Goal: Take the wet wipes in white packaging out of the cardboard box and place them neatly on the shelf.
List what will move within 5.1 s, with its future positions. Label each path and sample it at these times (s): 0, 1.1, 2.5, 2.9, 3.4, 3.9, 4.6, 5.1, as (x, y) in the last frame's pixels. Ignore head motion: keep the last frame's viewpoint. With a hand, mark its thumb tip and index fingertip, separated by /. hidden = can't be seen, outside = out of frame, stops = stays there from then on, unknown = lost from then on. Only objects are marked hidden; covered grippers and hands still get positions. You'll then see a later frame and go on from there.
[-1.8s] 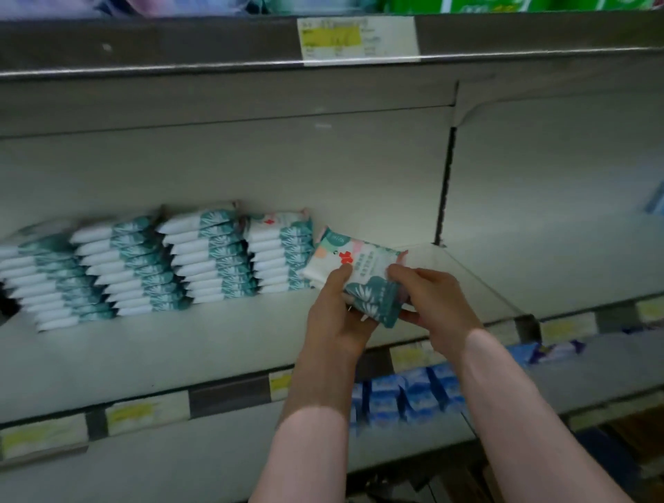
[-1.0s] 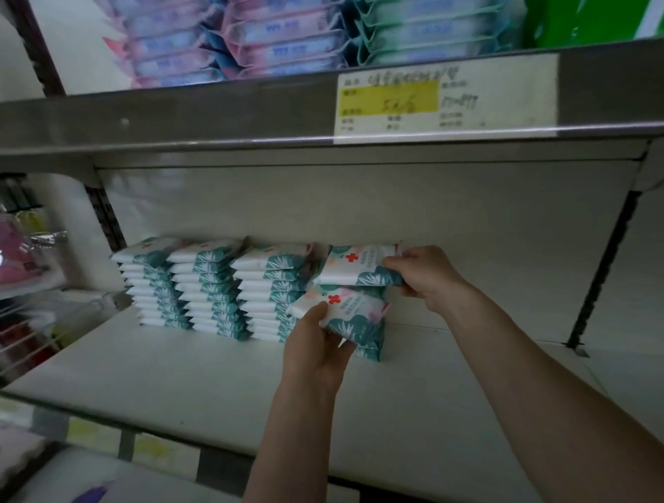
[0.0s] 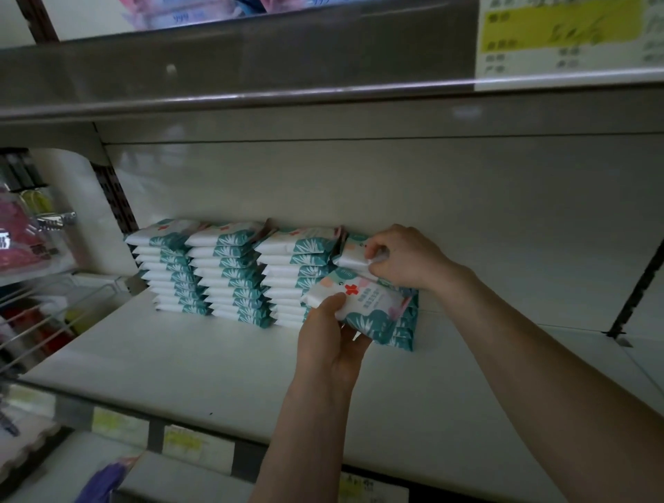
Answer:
white and teal wet wipes pack: (361, 254) (382, 258) stops
white and teal wet wipes pack: (360, 301) (462, 329) (461, 333) (457, 342) stops
left hand: (353, 300)/(359, 292) (444, 339)/(434, 327) (438, 335)/(432, 324) (523, 363)/(502, 335) outside unknown
right hand: (372, 261)/(365, 253) (467, 351)/(451, 317) (476, 324)/(465, 308) (564, 382)/(552, 362) outside unknown

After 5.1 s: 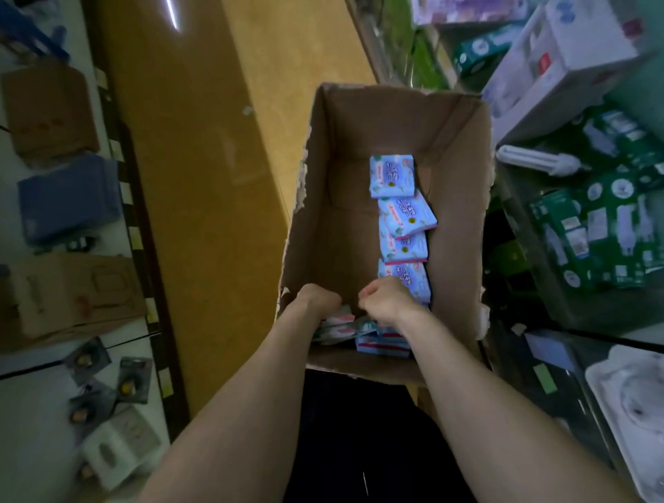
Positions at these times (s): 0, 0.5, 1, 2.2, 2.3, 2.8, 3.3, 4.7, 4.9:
white and teal wet wipes pack: (338, 316) (339, 319) (338, 292) (215, 92) (48, 68) hidden hidden hidden hidden
white and teal wet wipes pack: (336, 331) (336, 331) (341, 314) (114, 166) outside hidden hidden hidden hidden
left hand: (338, 298)/(332, 300) (331, 298)/(327, 305) (341, 293)/(337, 299) (174, 113)/(171, 137) outside/(10, 135) unknown
right hand: (365, 300)/(361, 306) (345, 305)/(349, 309) (350, 303)/(350, 294) (251, 113)/(251, 112) (102, 86)/(124, 91) unknown

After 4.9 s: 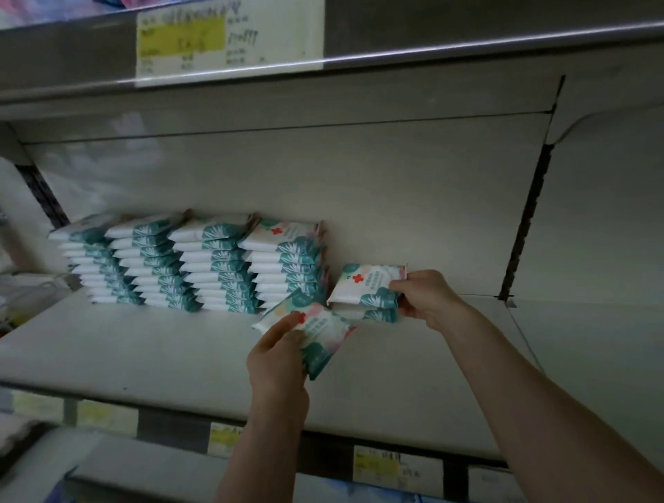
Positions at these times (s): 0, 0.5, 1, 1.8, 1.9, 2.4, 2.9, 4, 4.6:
white and teal wet wipes pack: (367, 285) (367, 294) (368, 307) (368, 307) (368, 307) (368, 307) (368, 307) (368, 307) hidden
white and teal wet wipes pack: (307, 330) (339, 322) (378, 282) (367, 286) (367, 288) (357, 287) (362, 291) (340, 345) hidden
left hand: (301, 339)/(306, 320) (332, 335)/(338, 317) (347, 292)/(350, 271) (344, 297)/(340, 286) (343, 309)/(343, 282) (337, 302)/(342, 276) (351, 291)/(343, 277) outside unknown
right hand: (391, 290)/(387, 285) (388, 290)/(395, 300) (397, 287)/(396, 283) (387, 292)/(388, 310) (389, 289)/(398, 300) (374, 303)/(368, 287) (383, 292)/(370, 280) outside unknown

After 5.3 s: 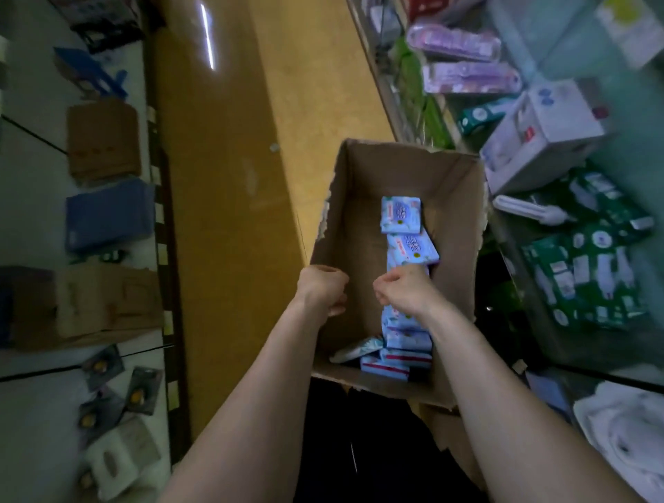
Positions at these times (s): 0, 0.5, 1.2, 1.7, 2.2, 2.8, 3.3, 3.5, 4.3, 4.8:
white and teal wet wipes pack: (357, 349) (355, 346) (360, 327) (354, 265) (358, 249) (291, 195) outside outside hidden hidden
blue pack with pink edges: (413, 248) (413, 248) (413, 248) (412, 249) (409, 253) (396, 179) outside outside hidden hidden
left hand: (343, 277)/(347, 276) (348, 326)/(340, 332) (361, 327)/(359, 330) (358, 273)/(347, 275) (362, 260)/(354, 258) (307, 210)/(294, 200) outside outside unknown
right hand: (377, 285)/(374, 293) (373, 330)/(373, 325) (377, 325)/(375, 327) (405, 256)/(402, 260) (400, 256)/(396, 260) (384, 197)/(390, 193) outside outside unknown

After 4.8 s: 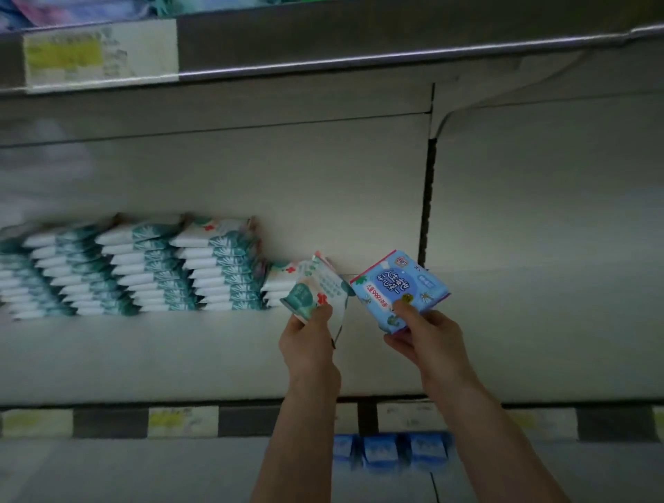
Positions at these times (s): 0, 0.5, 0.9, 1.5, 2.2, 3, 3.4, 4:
white and teal wet wipes pack: (317, 294) (282, 277) (293, 264) (308, 247) (296, 262) stops
blue pack with pink edges: (399, 290) (364, 285) (368, 286) (345, 291) (345, 291) (367, 282) stops
left hand: (331, 309)/(329, 305) (292, 291)/(289, 285) (295, 273)/(291, 265) (266, 265)/(274, 267) (267, 272)/(269, 260) (336, 289)/(344, 296) (354, 295)/(351, 282) (353, 292)/(347, 284)
right hand: (395, 302)/(395, 307) (375, 280)/(374, 290) (385, 264)/(393, 277) (325, 252)/(320, 256) (321, 260)/(328, 272) (372, 287)/(391, 290) (373, 297)/(378, 279) (387, 287)/(380, 275)

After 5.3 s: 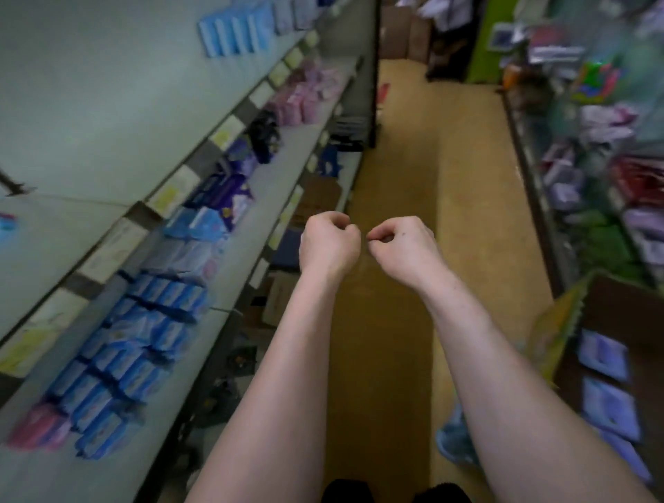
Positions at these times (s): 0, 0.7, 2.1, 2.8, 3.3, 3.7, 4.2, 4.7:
blue pack with pink edges: (622, 453) (622, 453) (581, 423) (573, 417) (626, 366) outside (596, 187) (296, 152)
blue pack with pink edges: hidden outside (597, 479) (582, 450) outside outside outside (392, 140)
left hand: (350, 220)/(348, 212) outside/(658, 344) (577, 427)/(576, 430) (572, 416)/(575, 431) (614, 371)/(616, 375) outside (561, 200)/(545, 195) (279, 171)/(274, 168)
right hand: (370, 238)/(364, 231) outside (594, 456)/(602, 451) (590, 441)/(591, 447) outside outside outside (381, 151)/(399, 109)

